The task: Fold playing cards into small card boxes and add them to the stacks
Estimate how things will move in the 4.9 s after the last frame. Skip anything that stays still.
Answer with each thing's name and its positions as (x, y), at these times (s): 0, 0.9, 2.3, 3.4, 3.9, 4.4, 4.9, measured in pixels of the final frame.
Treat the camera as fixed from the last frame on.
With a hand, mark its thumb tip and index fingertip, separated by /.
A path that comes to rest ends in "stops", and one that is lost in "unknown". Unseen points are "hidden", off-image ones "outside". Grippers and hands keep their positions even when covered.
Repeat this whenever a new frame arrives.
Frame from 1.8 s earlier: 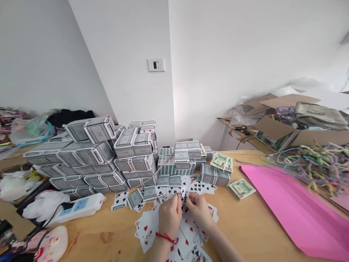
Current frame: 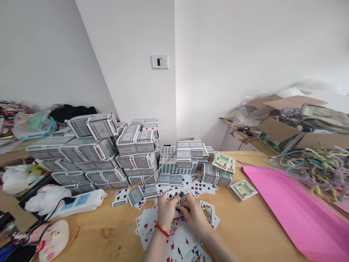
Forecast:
folded pair of black-suit playing cards: (179, 205) (183, 200) (182, 208) (182, 204) (186, 193) (184, 196) (183, 205)
left hand: (181, 194)/(181, 193) (179, 195)/(181, 196) (175, 198)/(179, 199) (183, 194)/(181, 199) (185, 195)/(182, 198) (184, 198)/(184, 200) (179, 194)/(181, 192)
right hand: (182, 207)/(185, 207) (190, 193)/(191, 197) (189, 193)/(187, 200) (187, 196)/(184, 200) (194, 188)/(191, 192) (191, 190)/(189, 189) (186, 196)/(186, 201)

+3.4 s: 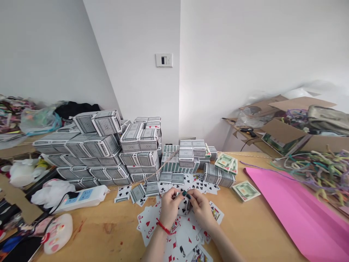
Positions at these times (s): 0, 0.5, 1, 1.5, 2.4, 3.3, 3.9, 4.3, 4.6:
folded pair of black-suit playing cards: (184, 202) (188, 192) (186, 195) (184, 204) (188, 198) (186, 203) (184, 199) (184, 204) (182, 199)
left hand: (184, 193)/(182, 198) (186, 194)/(183, 197) (185, 197)/(186, 199) (180, 192)/(183, 191) (182, 193)/(186, 190) (178, 195)/(182, 198) (187, 197)/(185, 195) (182, 192)/(180, 201) (178, 190)/(180, 190)
right hand: (189, 195)/(186, 199) (196, 188)/(193, 191) (193, 190)/(190, 189) (188, 195)/(188, 200) (193, 191)/(191, 192) (193, 192)/(189, 195) (189, 194)/(188, 200) (190, 197)/(185, 198) (184, 199)/(188, 205)

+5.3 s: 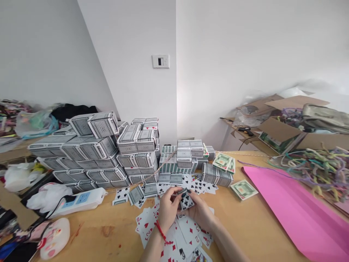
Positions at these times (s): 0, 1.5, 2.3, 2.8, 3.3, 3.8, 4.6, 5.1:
folded pair of black-suit playing cards: (185, 199) (185, 190) (189, 194) (191, 195) (190, 198) (186, 197) (184, 198) (183, 201)
left hand: (181, 194)/(183, 190) (173, 190)/(168, 179) (185, 202)/(192, 188) (189, 204)/(193, 187) (189, 209)/(194, 190) (185, 203)/(185, 190) (181, 205)/(183, 192) (186, 207)/(184, 199)
right hand: (189, 193)/(185, 194) (192, 189)/(190, 189) (194, 187)/(190, 186) (195, 185)/(193, 187) (194, 187)/(192, 187) (193, 189)/(190, 182) (181, 199)/(181, 189) (183, 204)/(177, 193)

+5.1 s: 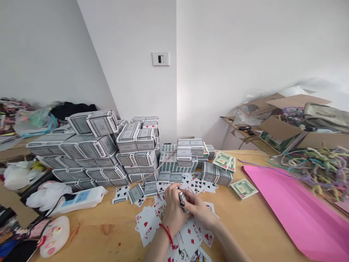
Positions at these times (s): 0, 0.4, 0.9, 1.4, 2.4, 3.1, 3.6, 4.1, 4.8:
folded pair of black-suit playing cards: (183, 199) (187, 196) (186, 194) (186, 195) (187, 194) (186, 190) (186, 191) stops
left hand: (186, 205)/(184, 197) (189, 208)/(187, 188) (184, 205)/(186, 185) (184, 204)/(185, 190) (185, 198)/(190, 192) (186, 202)/(182, 184) (188, 205)/(185, 186) (184, 203)/(185, 184) (183, 203)/(186, 186)
right hand: (183, 203)/(177, 192) (185, 198)/(183, 193) (185, 196)/(184, 196) (181, 200)/(184, 197) (181, 204)/(188, 184) (189, 199)/(189, 178) (189, 197)/(190, 176) unknown

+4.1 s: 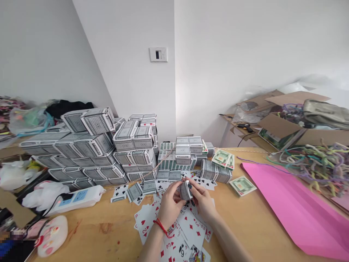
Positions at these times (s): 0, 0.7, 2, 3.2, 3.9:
left hand: (183, 202)/(184, 182) (182, 201)/(184, 184) (179, 197)/(181, 180) (182, 193)/(183, 189) (184, 194)/(183, 206)

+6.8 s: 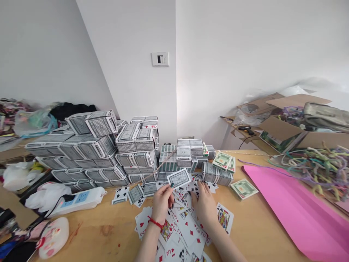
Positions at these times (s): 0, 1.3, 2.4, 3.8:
playing card with gray patterned back: (179, 178) (182, 190) (180, 200) (180, 194)
clubs playing card: (195, 188) (183, 183) (180, 191) (181, 191)
left hand: (174, 187)/(173, 194) (176, 191)/(172, 178) (174, 191)/(174, 189) (175, 190)/(173, 200)
right hand: (194, 192)/(197, 183) (190, 195)/(188, 195) (189, 193)/(190, 188) (188, 192)/(187, 201)

